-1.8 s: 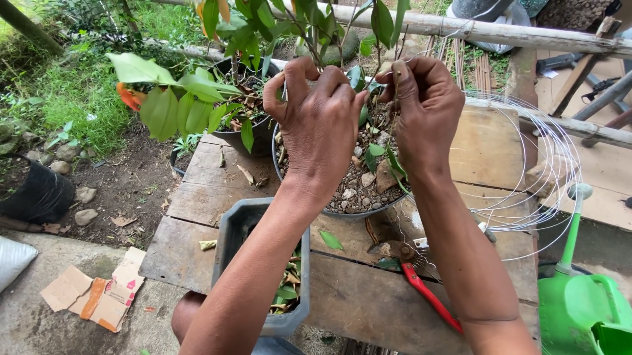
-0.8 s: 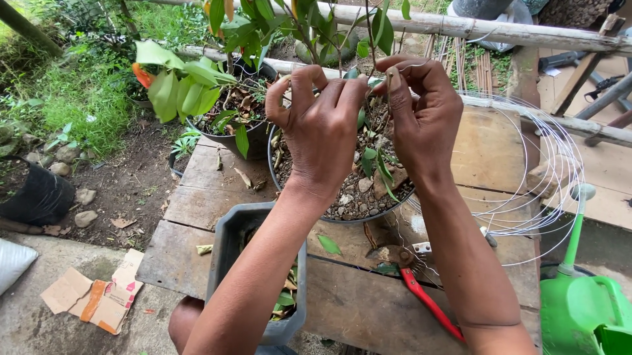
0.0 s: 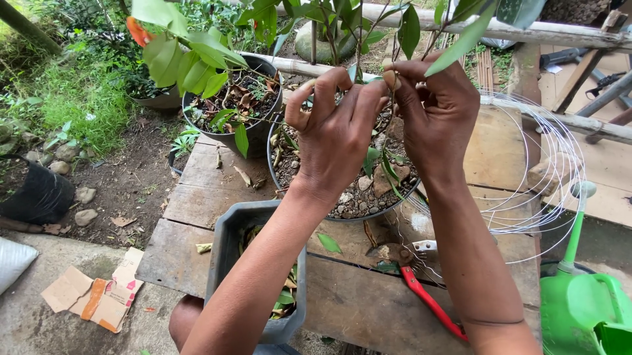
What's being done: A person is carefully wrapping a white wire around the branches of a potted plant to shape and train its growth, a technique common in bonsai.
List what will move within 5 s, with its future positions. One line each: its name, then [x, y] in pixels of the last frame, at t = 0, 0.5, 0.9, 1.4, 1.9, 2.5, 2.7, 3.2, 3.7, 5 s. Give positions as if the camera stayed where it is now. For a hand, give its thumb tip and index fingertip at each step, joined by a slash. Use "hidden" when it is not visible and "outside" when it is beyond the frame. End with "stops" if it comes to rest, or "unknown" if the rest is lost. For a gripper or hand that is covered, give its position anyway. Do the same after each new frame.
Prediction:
thin white wire piece: [391, 87] [400, 79] [401, 77] [398, 77] [396, 80] [401, 76] [401, 75] [399, 75] [396, 74] [397, 66]
leafy branch of potted plant: [397, 59] [404, 59] [402, 55] [411, 49] [413, 53] [412, 51] [410, 49] [403, 45] [401, 40] [398, 46]
left hand: [381, 91]/[381, 86] [374, 91]/[395, 91] [375, 90]/[394, 82] [386, 90]/[388, 78] [386, 90]/[386, 88] [387, 90]/[383, 88] [390, 92]/[387, 77] [392, 84]/[386, 83] [392, 83]/[387, 81] [401, 92]/[392, 85]
right hand: [388, 71]/[391, 65] [402, 67]/[405, 61] [412, 67]/[407, 45] [425, 51]/[405, 53] [410, 64]/[404, 64] [417, 57]/[416, 63] [416, 56]/[415, 59] [417, 66]/[420, 67] [407, 76]/[409, 64] [401, 53]/[407, 42]

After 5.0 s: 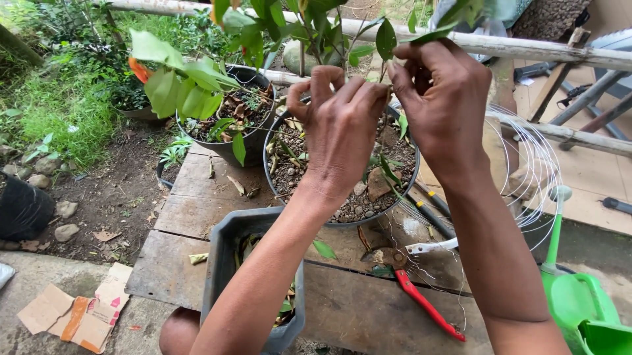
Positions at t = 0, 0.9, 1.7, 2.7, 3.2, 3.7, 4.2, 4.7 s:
leafy branch of potted plant: [387, 55] [399, 44] [395, 49] [400, 51] [399, 46] [404, 48] [394, 55] [394, 53]
left hand: [390, 98]/[382, 91] [388, 94]/[380, 70] [388, 93]/[376, 89] [388, 84]/[379, 92] [390, 85]/[383, 75] [394, 86]/[387, 82] [388, 89]/[385, 82] [390, 90]/[385, 80]
right hand: [390, 61]/[395, 51] [422, 56]/[412, 46] [385, 48]/[368, 43] [436, 40]/[437, 41] [429, 41]/[432, 42] [397, 64]/[403, 65] [375, 27]/[397, 24] [378, 37]/[399, 11]

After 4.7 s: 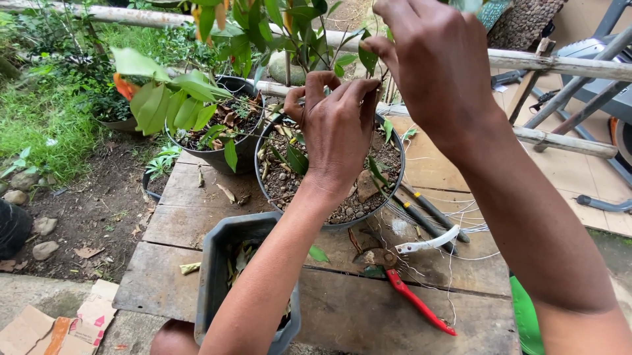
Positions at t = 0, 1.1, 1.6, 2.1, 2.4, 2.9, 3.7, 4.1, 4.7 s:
thin white wire piece: [381, 69] [377, 72] [385, 56] [387, 61] [399, 68] [402, 73] [386, 65] [400, 64] [393, 67]
leafy branch of potted plant: [383, 57] [392, 45] [391, 41] [395, 40] [407, 46] [407, 48] [396, 51] stops
left hand: [380, 93]/[376, 83] [380, 89]/[377, 79] [389, 73]/[375, 67] [388, 75]/[379, 63] [392, 81]/[385, 70] [397, 78]/[393, 71] [399, 84]/[392, 78] [400, 80]/[389, 75] [392, 79]/[386, 77]
right hand: [367, 43]/[387, 18] [386, 58]/[360, 54] [365, 39]/[364, 41] [396, 38]/[395, 50] [426, 45]/[414, 54] [418, 66]/[417, 64] [379, 39]/[385, 37] [420, 79]/[427, 62] [386, 58]/[394, 61]

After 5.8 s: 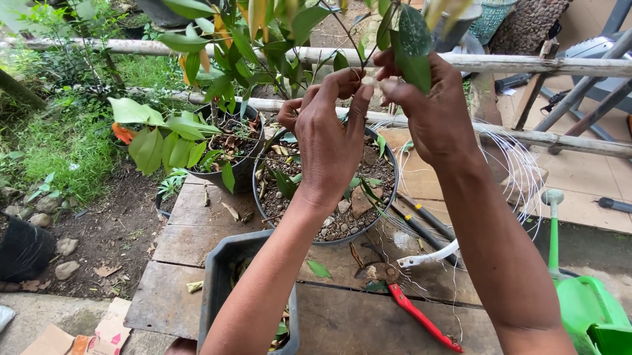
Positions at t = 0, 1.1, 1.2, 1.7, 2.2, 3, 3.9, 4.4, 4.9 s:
thin white wire piece: [367, 75] [367, 77] [368, 74] [374, 80] [391, 76] [390, 81] [393, 72] [390, 68] [384, 66]
leafy branch of potted plant: [363, 63] [373, 65] [373, 62] [379, 68] [391, 69] [388, 69] [393, 66] [389, 62] [384, 60]
left hand: [369, 89]/[358, 76] [371, 94]/[361, 86] [367, 90]/[362, 87] [370, 87]/[361, 83] [382, 91]/[382, 77] [384, 86]/[383, 71] [389, 91]/[389, 72] [390, 81]/[383, 81] [380, 78]/[377, 77]
right hand: [382, 85]/[377, 65] [367, 52]/[356, 43] [372, 50]/[365, 42] [396, 82]/[399, 73] [398, 86]/[407, 80] [397, 89]/[404, 84] [399, 57]/[410, 48] [402, 69]/[395, 50] [393, 61]/[408, 63]

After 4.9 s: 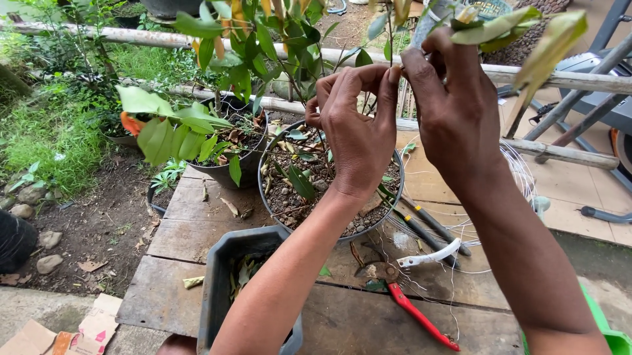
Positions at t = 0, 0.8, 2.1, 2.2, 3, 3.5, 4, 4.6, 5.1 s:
thin white wire piece: [400, 63] [402, 59] [413, 68] [404, 69] [411, 67] [411, 68] [415, 75] [408, 70] [400, 60]
leafy branch of potted plant: [401, 57] [406, 53] [417, 66] [411, 64] [414, 63] [414, 66] [417, 73] [412, 77] [403, 55]
left hand: [396, 74]/[392, 73] [387, 69]/[391, 56] [406, 72]/[401, 65] [408, 79]/[402, 67] [405, 71]/[410, 76] [408, 68]/[420, 94] [413, 74]/[415, 86] [404, 82]/[402, 68] [392, 73]/[396, 60]
right hand: [409, 58]/[424, 60] [415, 69]/[415, 69] [415, 63]/[424, 73] [418, 68]/[408, 68] [422, 69]/[421, 70] [425, 67]/[420, 68] [440, 73]/[428, 70] [412, 76]/[416, 89] [513, 7]/[543, 24]

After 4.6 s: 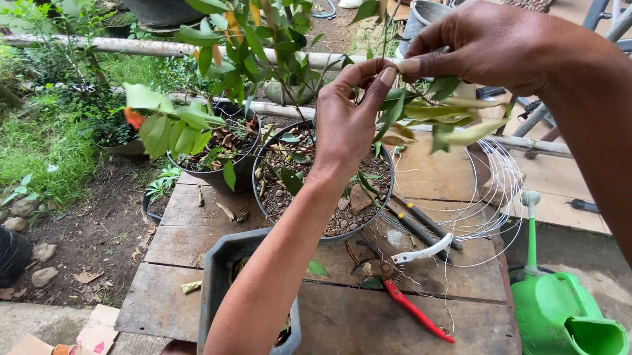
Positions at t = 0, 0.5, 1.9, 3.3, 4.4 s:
thin white wire piece: [395, 65] [387, 55] [361, 92] [355, 114] [356, 114]
leafy branch of potted plant: [399, 71] [390, 50] [366, 73] [377, 104] [376, 108]
left hand: [391, 76]/[390, 63] [380, 68]/[383, 56] [330, 155]/[329, 152] [337, 136]/[328, 133] [321, 126]/[332, 138]
right hand: [399, 70]/[403, 83] [489, 1]/[517, 16] [340, 108]/[350, 103] [357, 112]/[363, 115] [360, 105]/[355, 116]

